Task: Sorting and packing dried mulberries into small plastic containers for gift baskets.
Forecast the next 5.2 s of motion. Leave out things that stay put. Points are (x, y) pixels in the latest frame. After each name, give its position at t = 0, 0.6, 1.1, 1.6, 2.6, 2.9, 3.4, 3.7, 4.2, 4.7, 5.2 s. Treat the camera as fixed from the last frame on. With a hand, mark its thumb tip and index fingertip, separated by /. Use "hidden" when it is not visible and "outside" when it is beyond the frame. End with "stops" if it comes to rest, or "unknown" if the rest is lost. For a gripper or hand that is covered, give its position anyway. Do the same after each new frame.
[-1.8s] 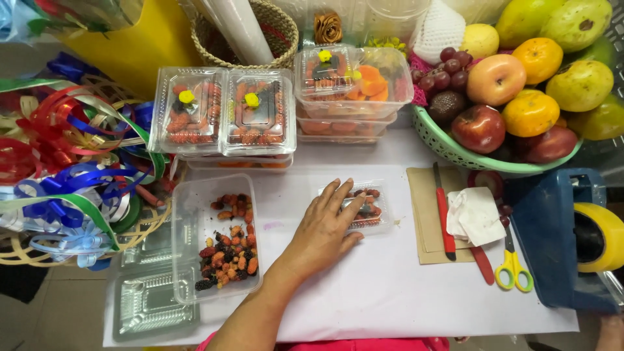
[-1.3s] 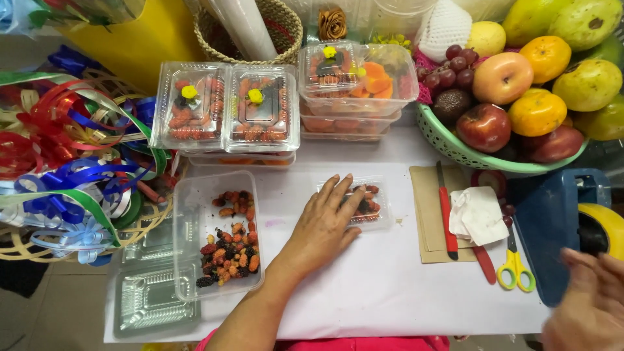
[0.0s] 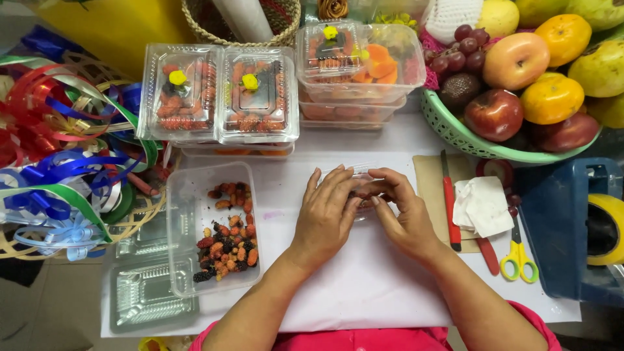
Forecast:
small clear clamshell of mulberries: (357, 193) (353, 191) (348, 186) (350, 187) (343, 182) (343, 182) (345, 188) stops
strip of clear tape: (365, 191) hidden hidden hidden (365, 188) (365, 191) (390, 179) (388, 178) stops
left hand: (360, 200)/(360, 181) (357, 196)/(352, 189) (359, 194)/(349, 191) (349, 189)/(345, 194) (367, 195)/(362, 195) (368, 199)/(362, 195) (366, 205)/(360, 181) (365, 209)/(360, 183) (365, 218)/(363, 180) (364, 216)/(359, 178) (371, 216)/(359, 179)
right hand: (374, 198)/(371, 169) (374, 202)/(372, 164) (370, 222)/(369, 160) (372, 211)/(371, 157) (380, 188)/(372, 172) (372, 199)/(371, 175) (396, 178)/(401, 158) (391, 181)/(400, 157) (386, 184)/(398, 157) (386, 180)/(407, 152) (390, 176)/(415, 148)

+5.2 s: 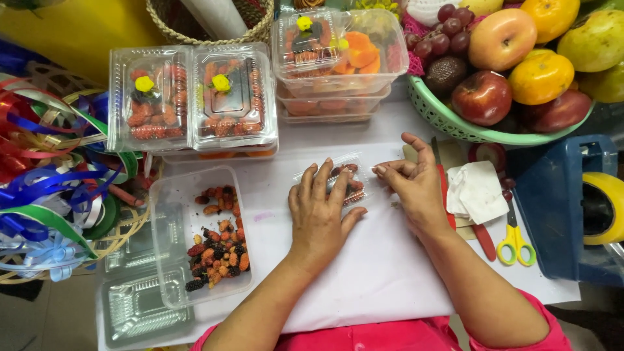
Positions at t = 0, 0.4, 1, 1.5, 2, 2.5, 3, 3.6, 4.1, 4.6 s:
right hand: (379, 169)/(404, 137) (376, 169)/(402, 139) (375, 170)/(403, 137) (383, 174)/(402, 136) (383, 182)/(394, 139) (379, 188)/(387, 143) (383, 188)/(385, 145) (377, 183)/(369, 173) (375, 178)/(372, 177) (375, 173)/(373, 170)

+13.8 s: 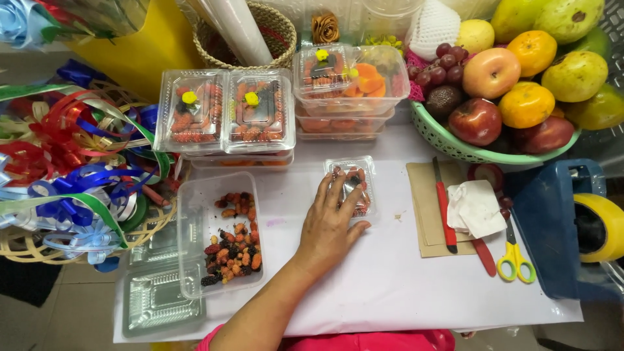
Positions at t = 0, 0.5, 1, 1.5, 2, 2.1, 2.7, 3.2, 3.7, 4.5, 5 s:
left hand: (366, 222)/(359, 190) (367, 221)/(360, 188) (361, 214)/(364, 190) (370, 211)/(356, 174) (363, 115)/(322, 68) (358, 99)/(319, 54) (337, 96)/(333, 78) (338, 92)/(336, 76) stops

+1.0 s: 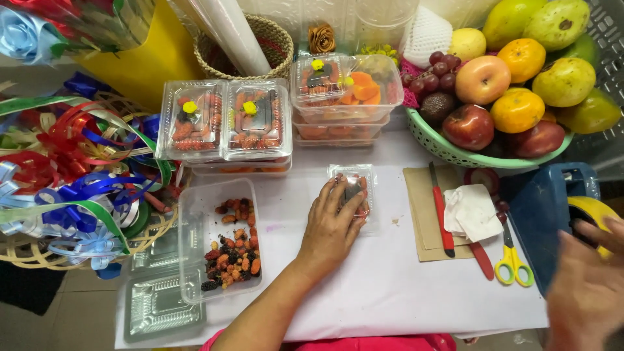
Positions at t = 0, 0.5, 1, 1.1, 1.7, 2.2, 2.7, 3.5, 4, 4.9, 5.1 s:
left hand: (360, 218)/(362, 194) (368, 215)/(354, 179) (359, 122)/(318, 77) (354, 105)/(315, 64) (334, 103)/(329, 86) (334, 99)/(333, 84) (333, 101)/(334, 83) (333, 103)/(337, 83) (333, 103)/(336, 82) (348, 115)/(334, 79) (349, 119)/(337, 81)
right hand: (564, 236)/(606, 219) (404, 93)/(410, 90) (396, 86)/(400, 94) (393, 88)/(396, 93) (400, 93)/(398, 93) (403, 92)/(402, 89) (403, 93)/(404, 91) (406, 94)/(407, 92) (403, 91)/(401, 90) (401, 87)/(397, 88) (396, 87)/(396, 91)

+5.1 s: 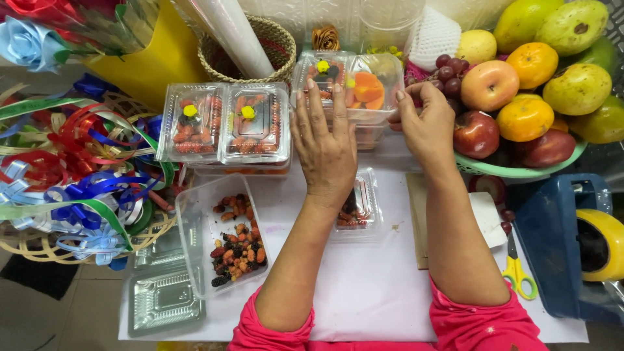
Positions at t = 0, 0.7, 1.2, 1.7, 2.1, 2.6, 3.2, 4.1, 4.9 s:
left hand: (351, 124)/(338, 86) (341, 120)/(335, 90) (340, 122)/(334, 91) (375, 133)/(353, 93) (388, 205)/(386, 185) (364, 217)/(366, 212) (359, 213)/(360, 210) (360, 214)/(366, 210) (351, 207)/(360, 198)
right hand: (401, 92)/(401, 96) (343, 66)/(353, 45) (345, 66)/(350, 43) (424, 79)/(432, 54) (427, 177)/(425, 144) (377, 220)/(368, 196) (373, 224)/(369, 199) (378, 223)/(379, 194) (384, 221)/(385, 185)

